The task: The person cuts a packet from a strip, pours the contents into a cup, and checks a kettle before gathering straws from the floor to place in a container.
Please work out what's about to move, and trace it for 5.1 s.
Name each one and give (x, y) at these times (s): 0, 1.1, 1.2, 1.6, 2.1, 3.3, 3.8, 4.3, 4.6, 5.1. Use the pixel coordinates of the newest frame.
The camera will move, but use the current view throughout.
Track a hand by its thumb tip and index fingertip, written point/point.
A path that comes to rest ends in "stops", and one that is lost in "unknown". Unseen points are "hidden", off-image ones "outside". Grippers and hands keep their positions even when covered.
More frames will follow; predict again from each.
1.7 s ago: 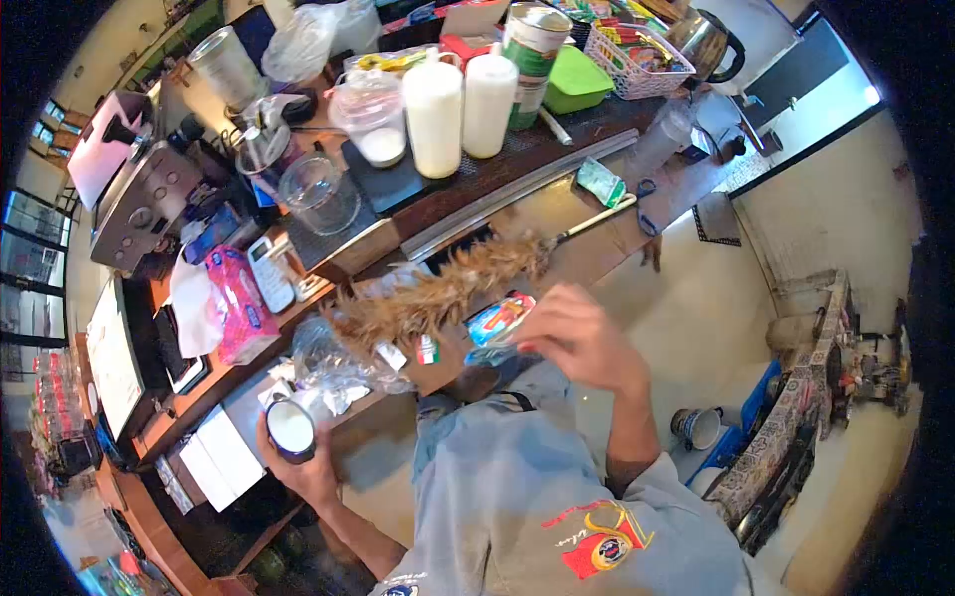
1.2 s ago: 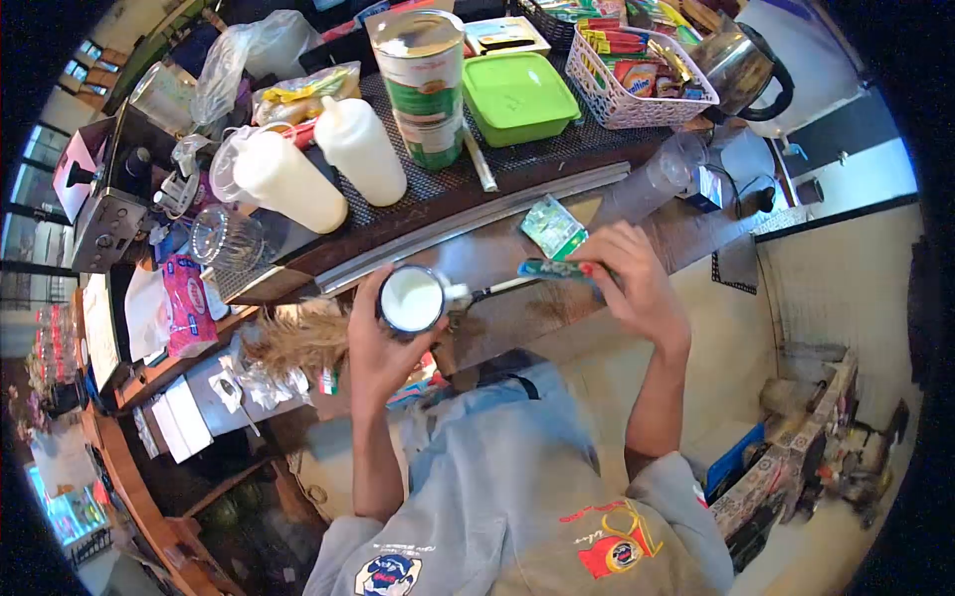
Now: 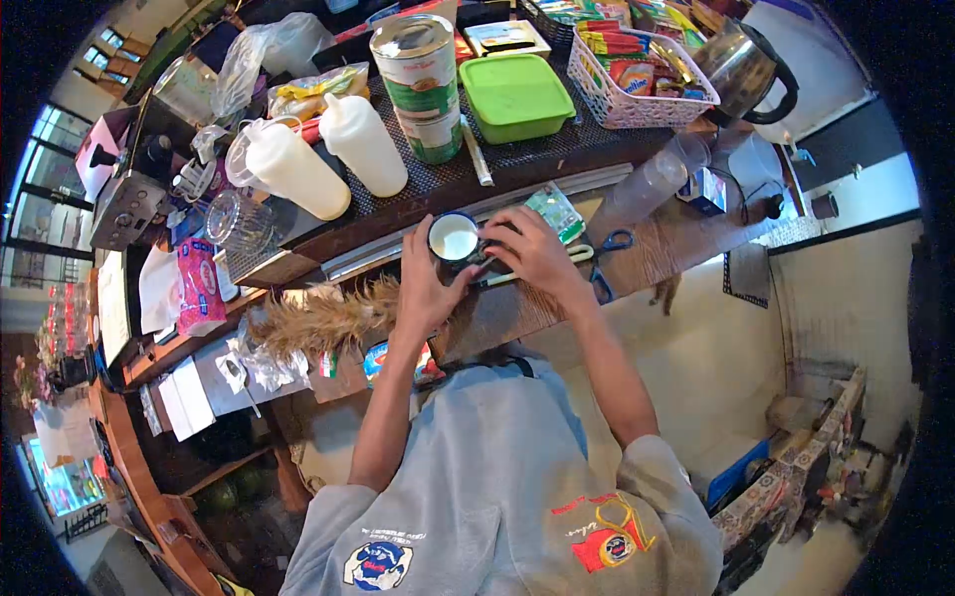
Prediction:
left hand: (475, 269)/(429, 219) (704, 389)/(712, 370) (733, 375)/(737, 359) (788, 332)/(788, 323) (839, 282)/(839, 275) (770, 73)/(764, 68) (710, 13)/(702, 10) outside outside outside
right hand: (493, 252)/(488, 236) (743, 344)/(749, 339) (752, 361)/(757, 355) (789, 358)/(790, 353) (828, 316)/(827, 313) (767, 66)/(765, 64) (709, 10)/(706, 9) outside outside outside

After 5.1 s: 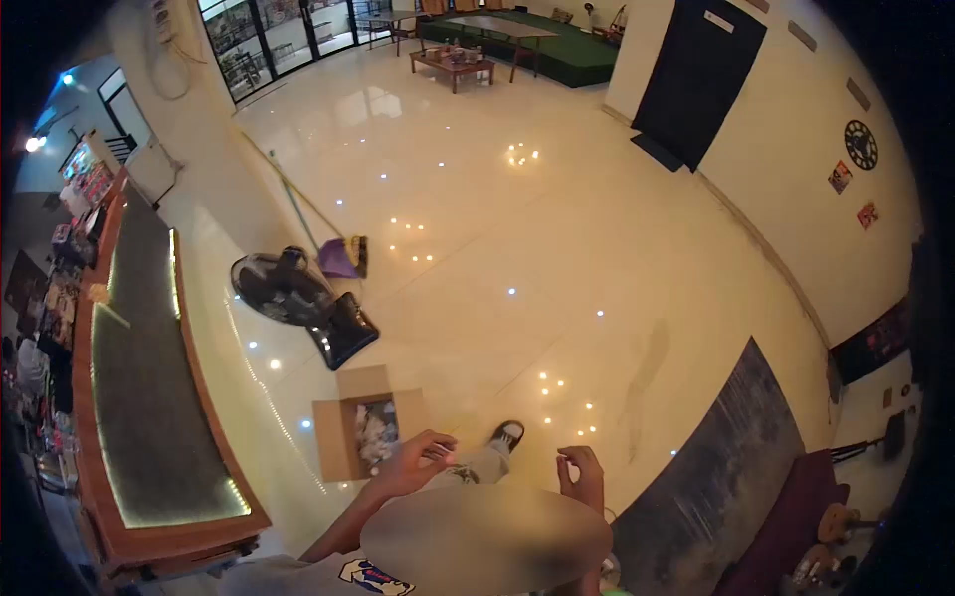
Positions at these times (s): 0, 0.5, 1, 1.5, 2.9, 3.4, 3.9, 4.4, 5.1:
left hand: (452, 459)/(453, 442) (592, 191)/(592, 184) (601, 119)/(597, 118) (586, 70)/(583, 69) (572, 27)/(571, 27) (565, 26)/(565, 26) (564, 19)/(563, 19) (567, 17)/(566, 18) outside
right hand: (562, 457)/(563, 451) (630, 239)/(629, 239) (625, 132)/(626, 124) (607, 83)/(610, 77) (582, 38)/(584, 39) (575, 25)/(576, 24) (581, 24)/(582, 25) (587, 22)/(587, 22) outside/(579, 0)

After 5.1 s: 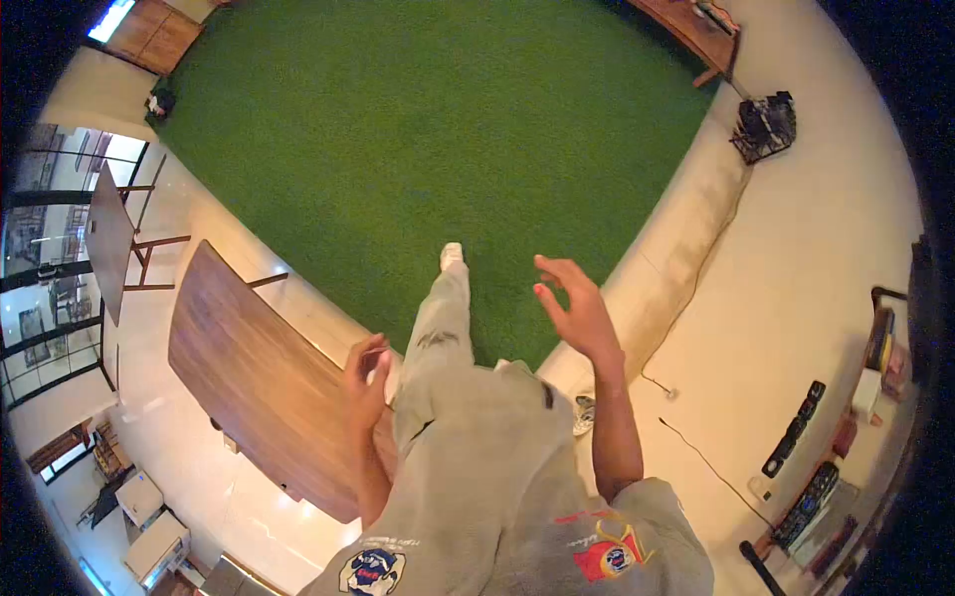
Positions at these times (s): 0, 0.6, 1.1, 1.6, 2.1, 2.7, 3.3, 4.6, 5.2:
left hand: (388, 352)/(381, 337) (330, 80)/(328, 75) (422, 27)/(420, 34) (427, 4)/(423, 10) outside outside outside outside outside
right hand: (542, 286)/(542, 257) (513, 51)/(514, 39) outside outside outside outside outside outside outside

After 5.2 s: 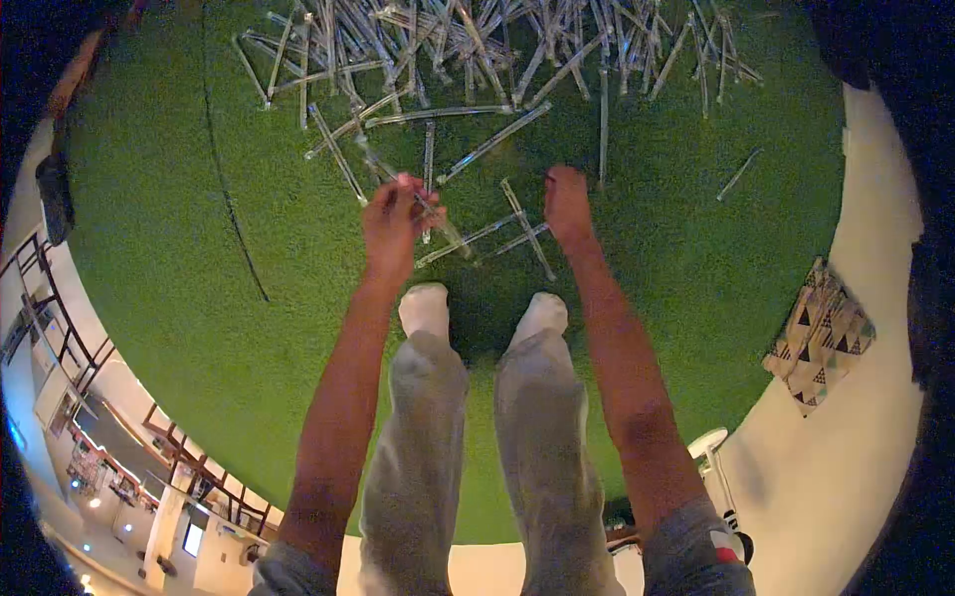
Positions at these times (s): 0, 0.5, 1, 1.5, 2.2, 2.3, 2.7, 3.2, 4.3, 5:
bunch of wrapped black straws: (418, 200) (423, 185) (441, 189) (448, 223) (462, 224) (433, 220) (410, 186) (355, 191) (343, 262) (302, 260)
bunch of wrapped black straws: hidden (498, 189) (512, 219) (501, 255) (576, 197) (569, 218) (533, 200) (502, 170) (438, 159) (367, 169)
left hand: (403, 178)/(419, 184) (440, 172)/(438, 193) (474, 210)/(474, 201) (474, 236)/(474, 228) (467, 241)/(454, 243) (445, 232)/(437, 242) (426, 214)/(416, 225) (388, 211)/(364, 217) (370, 269)/(380, 290) (317, 258)/(336, 279)
right hand: (547, 179)/(551, 169) (474, 228)/(477, 224) (482, 250)/(481, 249) (479, 272)/(483, 270) (562, 208)/(567, 213) (556, 222)/(560, 232) (520, 226)/(531, 220) (504, 166)/(503, 154) (440, 169)/(434, 144) (347, 165)/(354, 170)

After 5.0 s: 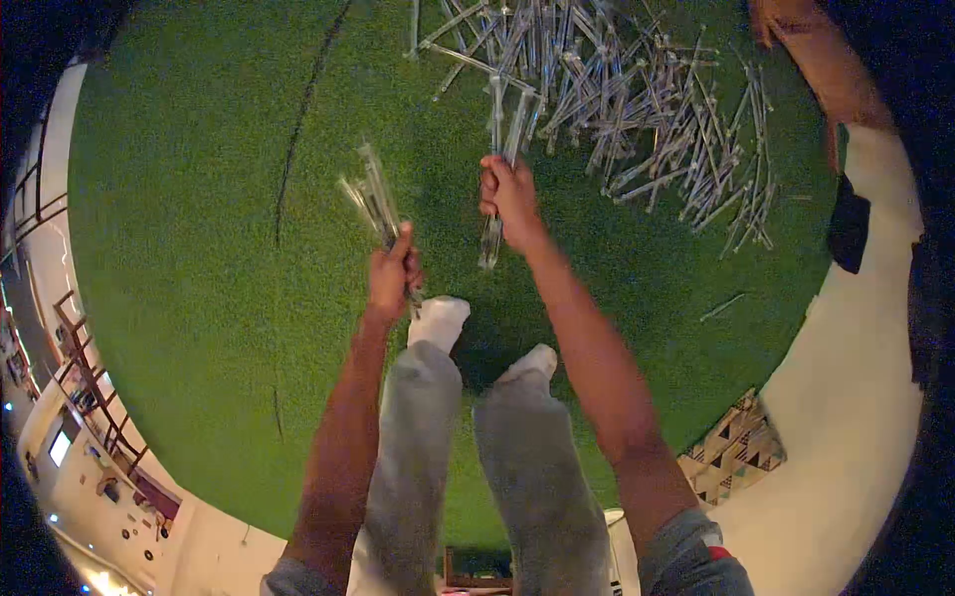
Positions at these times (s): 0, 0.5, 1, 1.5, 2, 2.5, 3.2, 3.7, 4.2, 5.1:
bunch of wrapped black straws: (384, 221) outside hidden hidden hidden hidden outside (153, 591) (161, 594) (149, 565)
left hand: (403, 227)/(408, 257) outside unknown
right hand: (488, 162)/(485, 168) outside unknown

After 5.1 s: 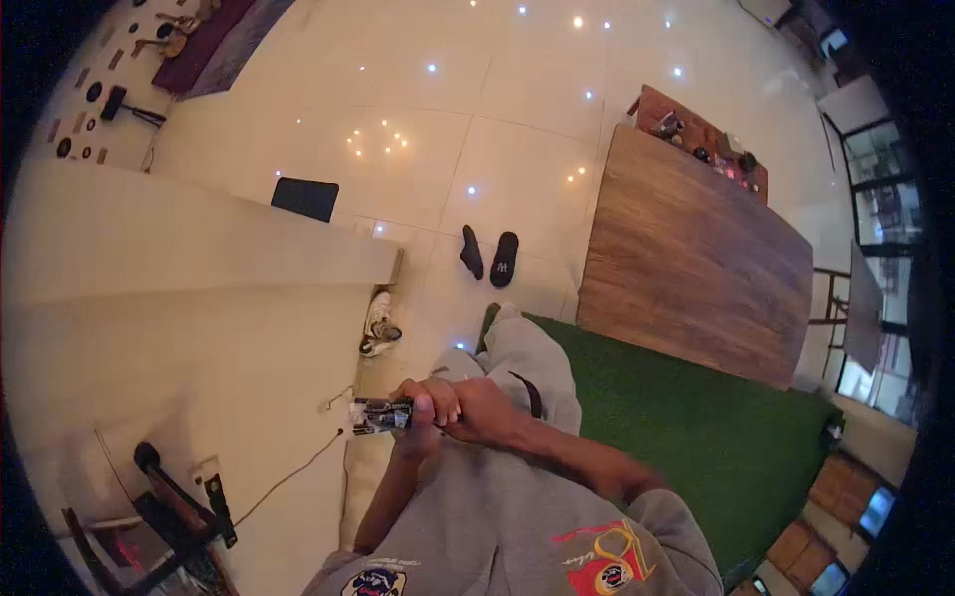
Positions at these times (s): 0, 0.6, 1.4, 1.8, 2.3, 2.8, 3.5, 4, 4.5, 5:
bunch of wrapped black straws: (395, 414) (418, 274) (370, 273) (371, 272) (368, 273) (372, 275) (381, 284) (420, 254) (415, 229) (418, 200)
left hand: (423, 403)/(426, 408) (439, 273)/(435, 281) (382, 278)/(380, 284) (385, 276)/(381, 283) (383, 276)/(380, 281) (390, 282)/(384, 287) (404, 294)/(396, 298) (438, 253)/(431, 261) (428, 213)/(428, 226) (422, 179)/(429, 192)
right hand: (438, 418)/(442, 397) (431, 297)/(435, 290) (378, 293)/(386, 292) (379, 297)/(389, 294) (379, 300)/(386, 293) (381, 301)/(392, 295) (391, 310)/(402, 305) (427, 277)/(435, 273) (438, 254)/(446, 245) (453, 212)/(454, 206)

